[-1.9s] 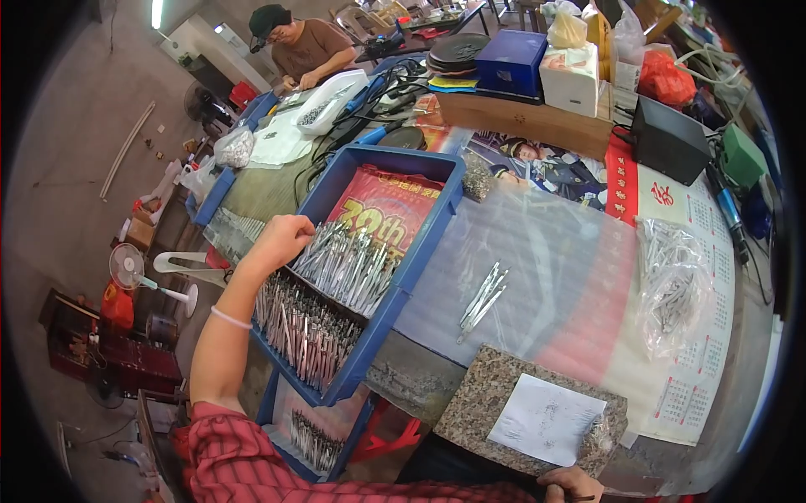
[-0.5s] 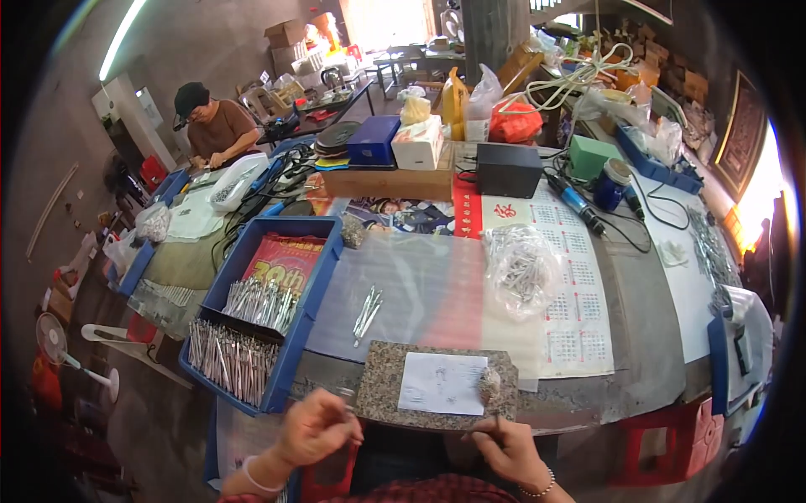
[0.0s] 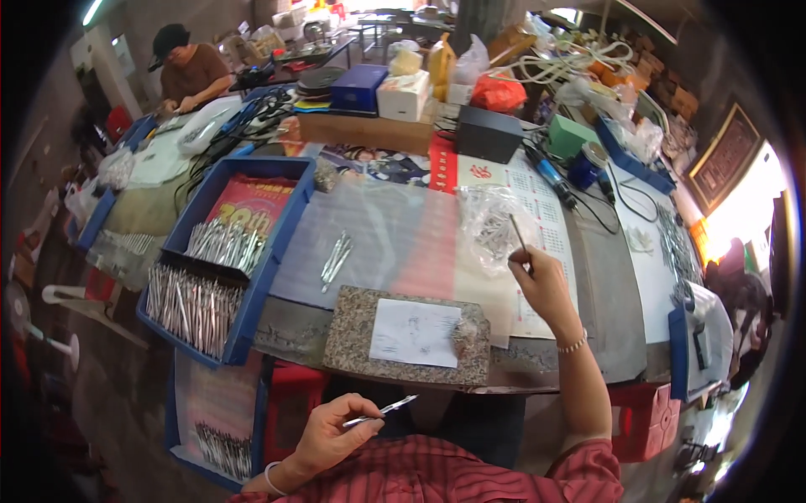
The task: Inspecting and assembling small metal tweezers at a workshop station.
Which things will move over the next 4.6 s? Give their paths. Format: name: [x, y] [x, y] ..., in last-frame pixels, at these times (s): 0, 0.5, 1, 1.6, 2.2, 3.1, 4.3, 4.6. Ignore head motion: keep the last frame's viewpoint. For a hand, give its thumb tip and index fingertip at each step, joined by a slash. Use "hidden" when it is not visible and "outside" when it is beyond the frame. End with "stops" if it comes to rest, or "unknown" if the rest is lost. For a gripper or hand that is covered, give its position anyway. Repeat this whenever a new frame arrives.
dark-handled screwdriver: [521, 244] [491, 236] [487, 235] [487, 230] [498, 226] [502, 362] [456, 428] [451, 436]
silver metal tweezers: [382, 411] [409, 424] [414, 433] hidden hidden [426, 413] [401, 421] [402, 419]
small white insert strip: hidden hidden hidden hidden hidden [440, 391] [408, 408] [403, 410]
left hand: [377, 424]/[379, 415] [407, 427]/[420, 419] [415, 430]/[424, 425] [415, 427]/[425, 426] [419, 426]/[429, 423] [425, 402]/[433, 398] [383, 398]/[400, 390] [381, 398]/[400, 392]
right hand: [517, 267]/[517, 263] [507, 242]/[506, 239] [511, 238]/[509, 236] [505, 238]/[506, 236] [519, 233]/[514, 223] [452, 381]/[460, 376] [425, 419]/[423, 407] [422, 422]/[419, 411]

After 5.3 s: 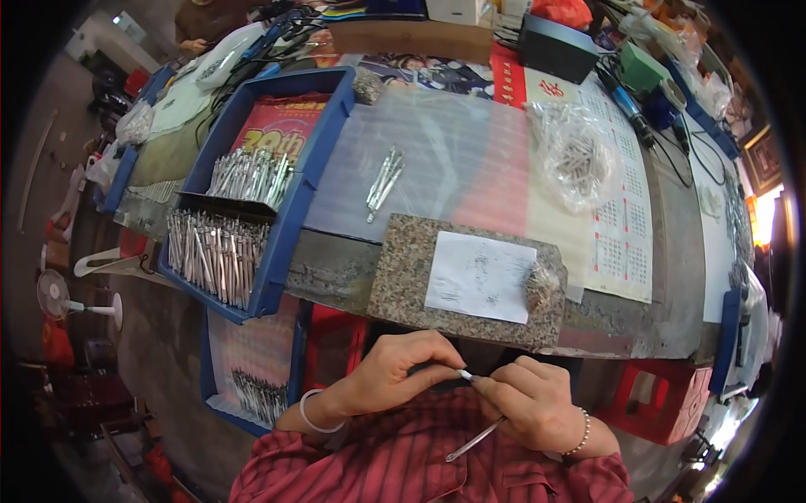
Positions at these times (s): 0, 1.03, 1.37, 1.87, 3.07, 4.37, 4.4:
dark-handled screwdriver: [491, 428] [517, 314] [525, 331] [531, 277] [484, 313] [545, 346] [547, 347]
silver metal tweezers: [463, 375] [459, 290] [459, 291] [460, 292] [441, 292] [390, 188] [390, 188]
left hand: [453, 373]/[458, 361] [435, 297]/[437, 283] [421, 294]/[424, 278] [422, 293]/[423, 278] [420, 289]/[423, 278] [365, 217]/[358, 209] [359, 217]/[353, 208]
right hand: [488, 395]/[480, 380] [471, 305]/[478, 291] [476, 303]/[472, 279] [521, 262]/[500, 261] [433, 286]/[442, 280] [518, 342]/[512, 347] [518, 342]/[511, 346]

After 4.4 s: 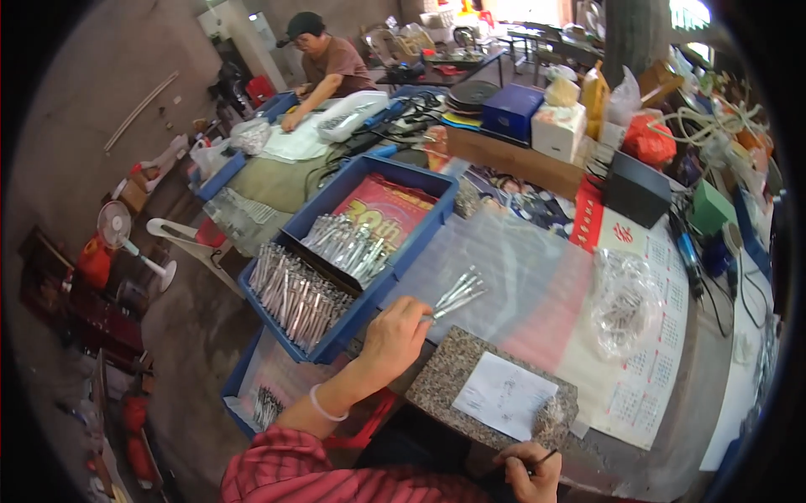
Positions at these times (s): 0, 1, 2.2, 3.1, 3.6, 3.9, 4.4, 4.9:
dark-handled screwdriver: [534, 467] hidden hidden [529, 445] [520, 492] [509, 495] [474, 502] outside
silver metal tweezers: hidden hidden [435, 446] [459, 464] [459, 466] [448, 467] [449, 457] [458, 463]
small white insert strip: hidden hidden hidden [490, 476] [486, 464] [480, 461] [463, 454] [465, 457]
left hand: [426, 320]/[423, 312] [376, 282]/[375, 279] [430, 442]/[439, 437] [484, 455]/[497, 454] [480, 452]/[491, 442] [466, 439]/[478, 436] [462, 440]/[462, 442] [462, 449]/[466, 446]
right hand: [512, 456]/[506, 457] [522, 453]/[515, 451] [623, 345]/[621, 338] [497, 472]/[492, 432] [489, 476]/[496, 464] [483, 474]/[489, 460] [467, 472]/[471, 458] [472, 481]/[472, 460]

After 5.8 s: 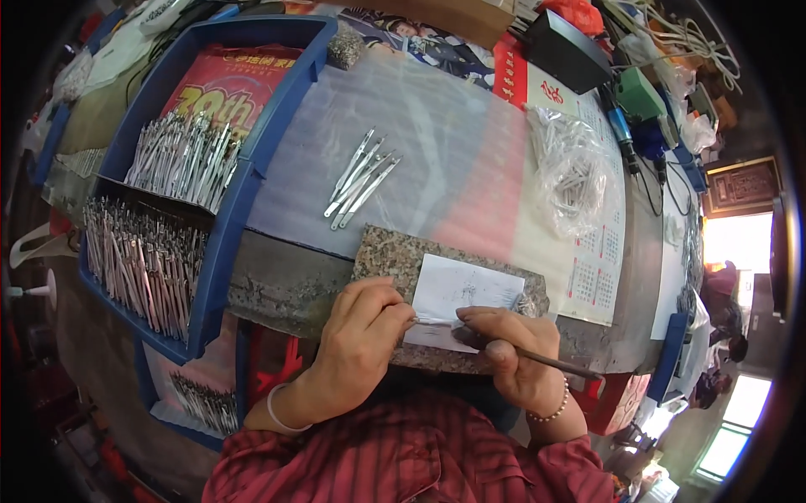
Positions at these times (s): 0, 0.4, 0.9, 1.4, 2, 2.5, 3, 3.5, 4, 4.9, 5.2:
dark-handled screwdriver: [519, 352] [500, 341] [484, 369] [543, 340] [536, 365] [524, 374] [532, 373] [531, 377] [585, 363] [561, 344] [518, 414]
silver metal tweezers: [436, 322] [422, 321] [420, 316] [442, 318] [413, 283] [363, 198] [367, 197] [367, 197] hidden hidden hidden
silver metal tweezers: hidden hidden hidden hidden hidden hidden hidden hidden [360, 374] [467, 405] [470, 403]
left hand: [405, 327]/[412, 314] [401, 327]/[408, 315] [402, 328]/[410, 316] [401, 324]/[405, 316] [374, 299]/[373, 297] [315, 240]/[310, 234] [232, 170]/[225, 164] [218, 183]/[214, 179] [289, 355]/[301, 358] [432, 375]/[438, 368] [448, 378]/[456, 370]
right hand: [472, 352]/[479, 332] [450, 347]/[452, 318] [449, 368]/[456, 338] [519, 331]/[500, 321] [526, 368]/[492, 374] [501, 367]/[482, 375] [507, 367]/[493, 375] [502, 368]/[493, 374] [551, 366]/[543, 369] [525, 367]/[526, 346] [487, 410]/[488, 391]

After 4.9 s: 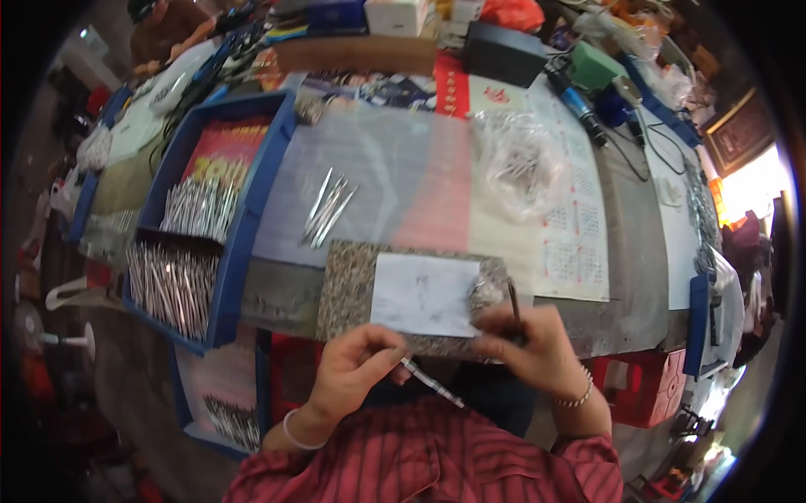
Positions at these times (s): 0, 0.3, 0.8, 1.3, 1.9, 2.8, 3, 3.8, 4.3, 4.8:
dark-handled screwdriver: [516, 314] [486, 390] [479, 408] [467, 417] [443, 413] [467, 370] [425, 311] [511, 344] [514, 361] [519, 345]
silver metal tweezers: [431, 382] [432, 379] [429, 380] [419, 376] [411, 361] [398, 311] [383, 310] [411, 309] [312, 210] hidden
small white insert strip: hidden [434, 369] [423, 370] [415, 369] [411, 361] hidden hidden hidden hidden hidden
left hand: [393, 354]/[398, 348] [404, 354]/[414, 349] [406, 355]/[416, 350] [398, 352]/[408, 349] [398, 359]/[398, 348] [367, 323]/[365, 308] [369, 319]/[369, 305] [367, 315]/[364, 307] [289, 236]/[286, 237] [222, 232]/[219, 228]
right hand: [480, 340]/[480, 321] [455, 388]/[447, 367] [447, 392]/[439, 372] [441, 389]/[432, 372] [440, 379]/[427, 357] [391, 348]/[397, 318] [385, 324]/[390, 303] [501, 330]/[470, 331] [488, 365]/[474, 369] [496, 352]/[488, 365]

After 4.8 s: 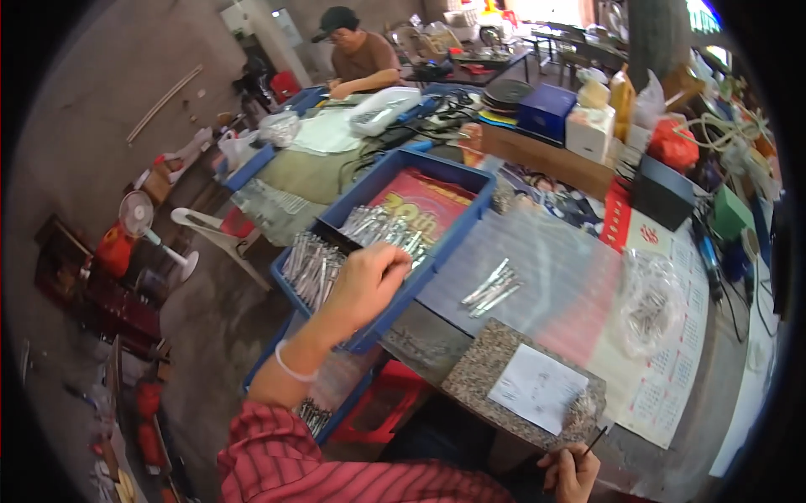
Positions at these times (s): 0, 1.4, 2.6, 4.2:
dark-handled screwdriver: [586, 451] hidden [638, 313] [566, 487]
silver metal tweezers: hidden hidden [442, 422] [517, 454]
left hand: [407, 268]/[405, 263] [429, 290]/[437, 287] [436, 426]/[449, 419] [521, 446]/[531, 441]
right hand: [566, 450]/[554, 459] [541, 442]/[540, 442] [639, 333]/[643, 333] [536, 470]/[541, 463]

